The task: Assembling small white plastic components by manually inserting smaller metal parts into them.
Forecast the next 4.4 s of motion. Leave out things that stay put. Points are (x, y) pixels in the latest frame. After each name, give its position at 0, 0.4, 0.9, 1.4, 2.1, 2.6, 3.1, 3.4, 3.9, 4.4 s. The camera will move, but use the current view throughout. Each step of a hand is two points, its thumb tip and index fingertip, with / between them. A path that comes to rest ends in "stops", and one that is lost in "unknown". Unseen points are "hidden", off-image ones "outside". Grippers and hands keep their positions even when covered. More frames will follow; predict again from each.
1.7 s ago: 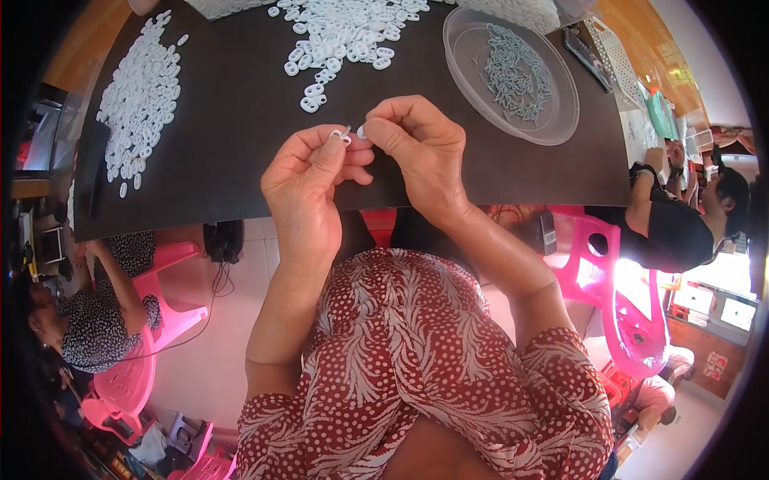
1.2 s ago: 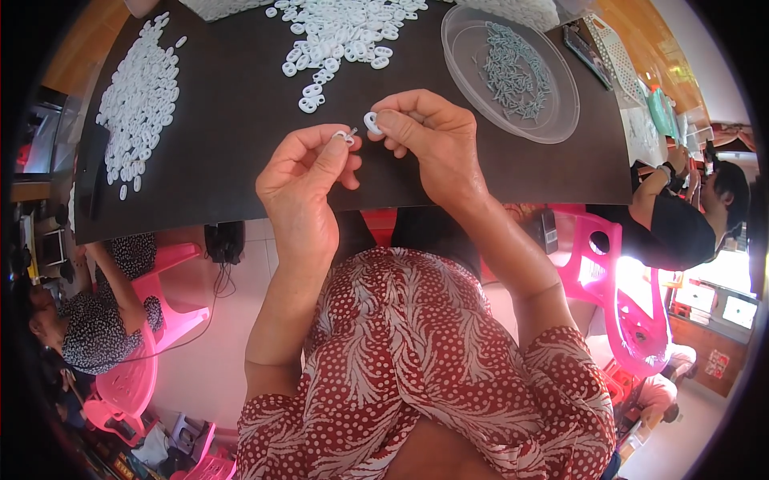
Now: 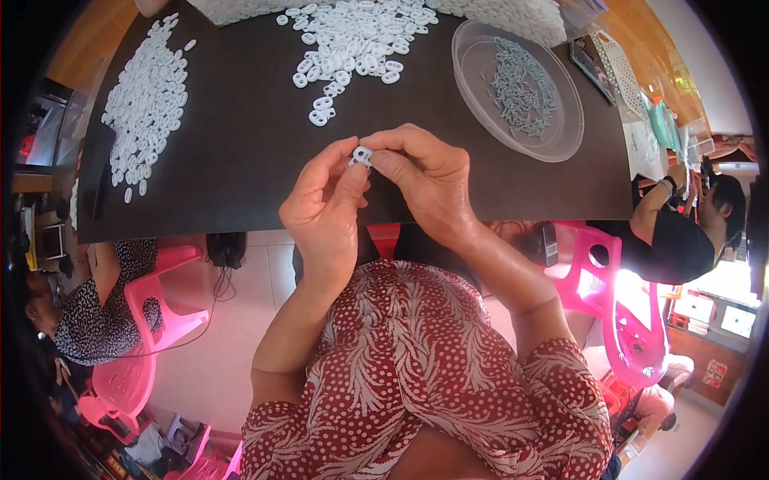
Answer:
white plastic cord-lock insert: (356, 161) (360, 162) (364, 168) (366, 173) (364, 186) (363, 185) (433, 67) outside hidden hidden
white oval two-hole shell: (363, 155) (366, 156) (364, 157) (365, 163) (365, 177) (364, 180) (434, 63) outside hidden hidden
pile of white two-hole plastic parts: (356, 41) (356, 41) (356, 41) (356, 41) (356, 41) (356, 41) (356, 41) (356, 41) (356, 43) (345, 59)
left hand: (362, 165)/(352, 140) (363, 165)/(355, 139) (355, 161)/(355, 144) (356, 170)/(356, 148) (346, 191)/(348, 165) (342, 184)/(350, 173) (326, 131)/(327, 109) (281, 57)/(274, 33) (310, 36)/(296, 10) (317, 41)/(309, 23)
right hand: (378, 157)/(371, 147) (379, 162)/(373, 148) (372, 180)/(368, 148) (372, 183)/(373, 152) (357, 194)/(372, 163) (368, 182)/(370, 167) (448, 72)/(450, 59) outside (406, 13)/(398, 7) (378, 43)/(375, 39)

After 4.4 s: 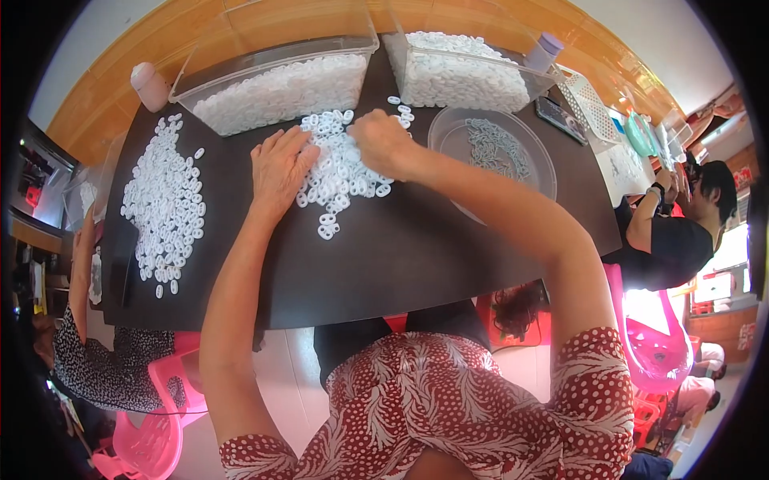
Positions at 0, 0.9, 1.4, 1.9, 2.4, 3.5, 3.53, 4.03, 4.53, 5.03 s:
pile of white two-hole plastic parts: (340, 162) (349, 170) (350, 176) (353, 170) (360, 171) (346, 167) (346, 166) (349, 174) stops
white plastic cord-lock insert: hidden hidden hidden hidden hidden hidden hidden hidden (416, 204) (427, 216)
left hand: (314, 151)/(304, 131) (317, 148)/(295, 120) (322, 153)/(304, 123) (317, 145)/(302, 122) (325, 155)/(319, 132) (403, 219)/(421, 204) (402, 218)/(419, 205) (381, 229)/(397, 220) (406, 201)/(417, 191) (423, 213)/(425, 210)
right hand: (367, 145)/(364, 141) (372, 126)/(359, 117) (341, 146)/(321, 133) (394, 125)/(395, 122) (421, 128)/(416, 131) (490, 232)/(497, 223) (492, 231)/(499, 222) (518, 230)/(528, 218) (508, 244)/(516, 232) (511, 214)/(512, 208)

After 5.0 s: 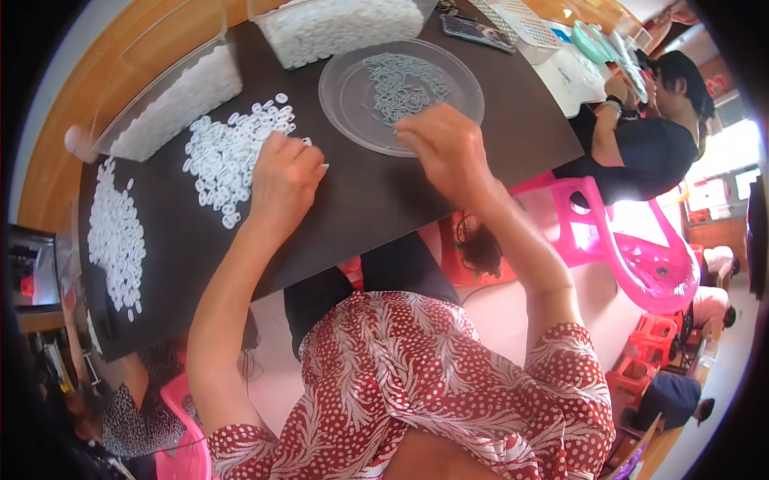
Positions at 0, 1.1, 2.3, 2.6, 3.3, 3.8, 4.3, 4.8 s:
white plastic cord-lock insert: (323, 168) (298, 197) (288, 220) (289, 222) (286, 230) (286, 229) (278, 232) (262, 231)
small metal spring: hidden hidden (296, 219) (295, 222) (290, 230) (292, 229) (284, 232) (270, 228)
left hand: (320, 167)/(317, 163) (290, 197)/(295, 187) (289, 222)/(286, 207) (290, 224)/(288, 211) (286, 233)/(281, 221) (286, 233)/(280, 220) (277, 235)/(274, 222) (262, 233)/(257, 221)
right hand: (410, 139)/(407, 132) (336, 174)/(331, 164) (310, 215)/(296, 201) (306, 220)/(296, 206) (298, 228)/(291, 215) (300, 228)/(296, 220) (289, 222)/(292, 219) (294, 193)/(292, 190)

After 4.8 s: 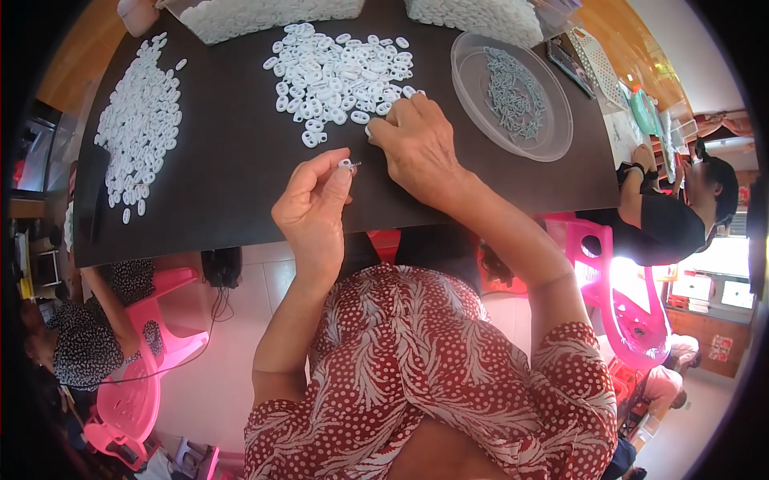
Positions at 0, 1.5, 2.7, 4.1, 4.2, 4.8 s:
white plastic cord-lock insert: (345, 164) (354, 167) stops
white oval two-hole shell: (370, 130) (373, 162) (377, 158) (368, 167) stops
left hand: (346, 167)/(341, 152) (353, 168)/(351, 155) (356, 173)/(354, 157) (361, 176)/(357, 162) (361, 175)/(356, 160) (358, 168)/(353, 149)
right hand: (381, 139)/(384, 134) (385, 168)/(372, 156) (384, 155)/(374, 145) (381, 165)/(376, 157) (381, 165)/(376, 157) (380, 179)/(374, 153)

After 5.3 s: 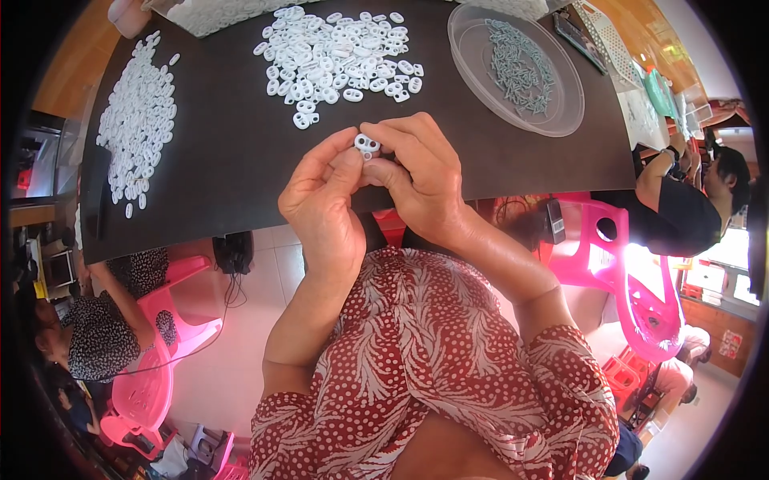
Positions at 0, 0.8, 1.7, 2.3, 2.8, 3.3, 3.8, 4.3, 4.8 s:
white plastic cord-lock insert: (365, 155) (366, 160) (368, 164) stops
white oval two-hole shell: (367, 144) (367, 149) (368, 154) (369, 154) (369, 155) (369, 158) stops
left hand: (347, 151)/(348, 131) (362, 159)/(358, 134) (364, 164)/(361, 138) (362, 163)/(360, 134) (364, 165)/(361, 137) (362, 167)/(360, 142) (358, 169)/(358, 151) (356, 164)/(361, 145) (356, 173)/(359, 153)
right hand: (376, 164)/(371, 129) (381, 164)/(371, 135) (381, 171)/(377, 142) (382, 169)/(379, 139) (381, 174)/(379, 142) (377, 177)/(378, 144) (374, 179)/(376, 148) stops

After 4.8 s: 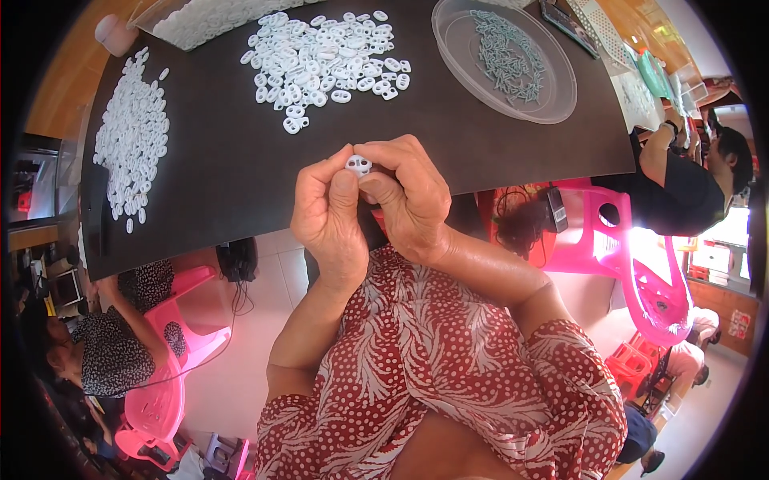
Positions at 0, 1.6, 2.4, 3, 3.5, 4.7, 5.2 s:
white plastic cord-lock insert: hidden hidden hidden hidden (325, 120) (360, 153) (362, 156)
left hand: (345, 174)/(347, 154) (286, 126)/(287, 111) (303, 130)/(311, 119) (290, 96)/(286, 91) (324, 118)/(326, 117) (363, 153)/(364, 138) (366, 158)/(360, 142)
right hand: (362, 178)/(366, 151) outside (484, 11)/(484, 4) (481, 66)/(483, 63) (484, 61)/(487, 59) (385, 149)/(384, 133) (385, 157)/(383, 138)

